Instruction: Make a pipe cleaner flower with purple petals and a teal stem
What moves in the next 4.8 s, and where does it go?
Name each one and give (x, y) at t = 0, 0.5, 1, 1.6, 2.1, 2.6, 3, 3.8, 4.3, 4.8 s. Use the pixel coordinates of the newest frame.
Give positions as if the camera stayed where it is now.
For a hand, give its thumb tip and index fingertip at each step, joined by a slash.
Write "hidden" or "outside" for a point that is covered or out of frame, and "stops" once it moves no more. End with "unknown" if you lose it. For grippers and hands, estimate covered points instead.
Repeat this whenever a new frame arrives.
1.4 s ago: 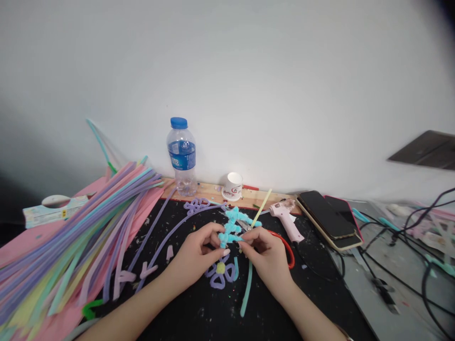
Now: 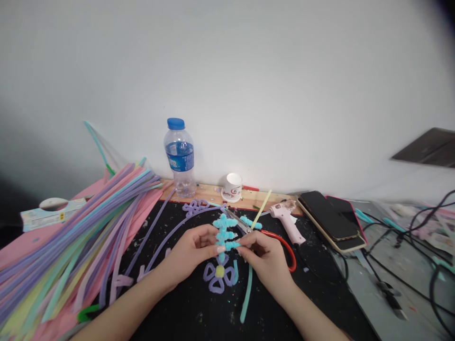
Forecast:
branched teal pipe cleaner stem: (225, 235) (225, 233) (224, 236) (226, 229) (225, 229) (227, 233) (228, 233) (217, 223) stops
short twisted teal pipe cleaner piece: (252, 224) (252, 224) (252, 224) (252, 224) (252, 224) (252, 224) (252, 224) (245, 219) (243, 218) (229, 236)
left hand: (225, 248)/(222, 237) (227, 247)/(224, 242) (226, 247)/(220, 242) (228, 250)/(224, 237) (226, 248)/(224, 235) (227, 252)/(226, 243) (226, 248)/(224, 243) (219, 233)/(216, 228) stops
right hand: (238, 247)/(240, 249) (238, 248)/(240, 251) (237, 248)/(239, 252) (239, 246)/(238, 242) (237, 248)/(236, 237) (239, 247)/(236, 246) (239, 247)/(235, 246) (251, 219)/(251, 222) (245, 225)/(248, 222) (231, 246)/(231, 243)

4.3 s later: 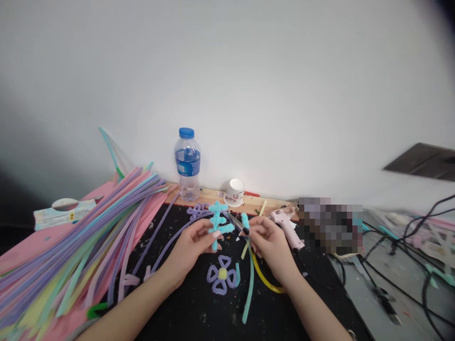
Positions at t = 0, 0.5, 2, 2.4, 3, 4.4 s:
short twisted teal pipe cleaner piece: (245, 223) (231, 240) (232, 242) stops
right hand: (247, 228)/(250, 226) (234, 249)/(234, 246) (237, 250)/(234, 245) (237, 252)/(234, 246) (237, 251)/(236, 247) (239, 252)/(240, 246)

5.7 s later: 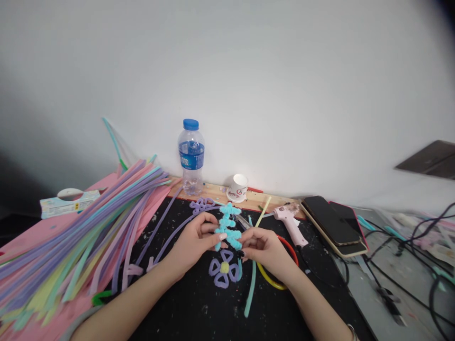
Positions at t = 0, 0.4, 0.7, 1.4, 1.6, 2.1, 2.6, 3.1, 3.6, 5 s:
branched teal pipe cleaner stem: (226, 224) (225, 223) (227, 224) (219, 217) (219, 217) (229, 224) (242, 235) (239, 228) (241, 228) (241, 233)
short twisted teal pipe cleaner piece: (235, 242) (235, 242) (233, 240) (233, 233) (233, 233) (237, 238) (244, 249) (238, 244) (239, 242) (237, 250)
left hand: (228, 233)/(217, 226) (227, 232)/(221, 218) (227, 232)/(224, 224) (223, 226)/(221, 221) (224, 226)/(221, 221) (230, 237)/(231, 229) (234, 255)/(236, 241) (226, 239)/(230, 237) (227, 243)/(228, 239) (237, 258)/(232, 256)
right hand: (239, 252)/(239, 244) (243, 240)/(241, 238) (237, 245)/(239, 242) (240, 241)/(242, 241) (240, 242)/(243, 241) (248, 229)/(246, 222) (241, 236)/(247, 214) (239, 242)/(248, 214) (239, 241)/(245, 221) (236, 245)/(239, 248)

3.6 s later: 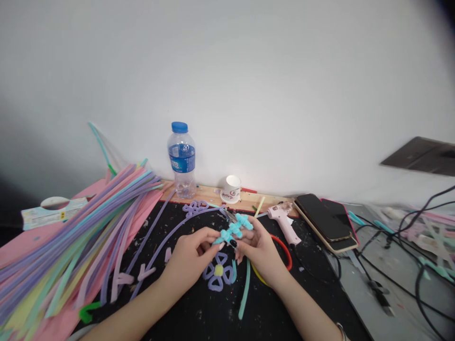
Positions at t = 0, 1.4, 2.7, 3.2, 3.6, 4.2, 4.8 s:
branched teal pipe cleaner stem: (234, 229) (234, 234) (216, 217) (210, 214) (217, 218) stops
short twisted teal pipe cleaner piece: (232, 243) (230, 251) (227, 237) (229, 228) (230, 232) stops
left hand: (220, 245)/(222, 241) (230, 260)/(225, 258) (219, 233)/(215, 222) (215, 228)/(211, 218) (218, 234)/(215, 223) stops
right hand: (232, 242)/(238, 222) (229, 247)/(232, 250) (245, 230)/(239, 224) (239, 239)/(235, 237) (238, 240)/(234, 237) (238, 240)/(234, 235) (239, 237)/(236, 233)

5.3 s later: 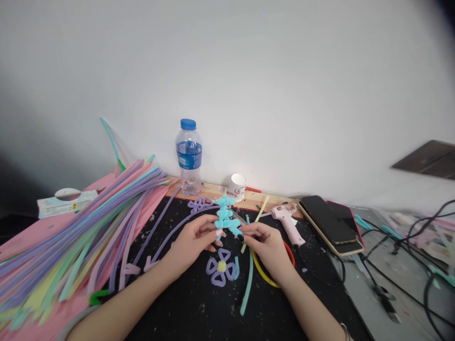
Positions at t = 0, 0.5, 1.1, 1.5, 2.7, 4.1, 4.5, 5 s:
branched teal pipe cleaner stem: (223, 216) (223, 216) (223, 216) (223, 216) (216, 209) (215, 212) (217, 213) (221, 213)
left hand: (223, 231)/(221, 221) (222, 229)/(225, 219) (221, 229)/(224, 217) (221, 229)/(224, 216) (215, 222)/(214, 212) (219, 224)/(213, 218) (220, 226)/(219, 219) (220, 227)/(225, 218)

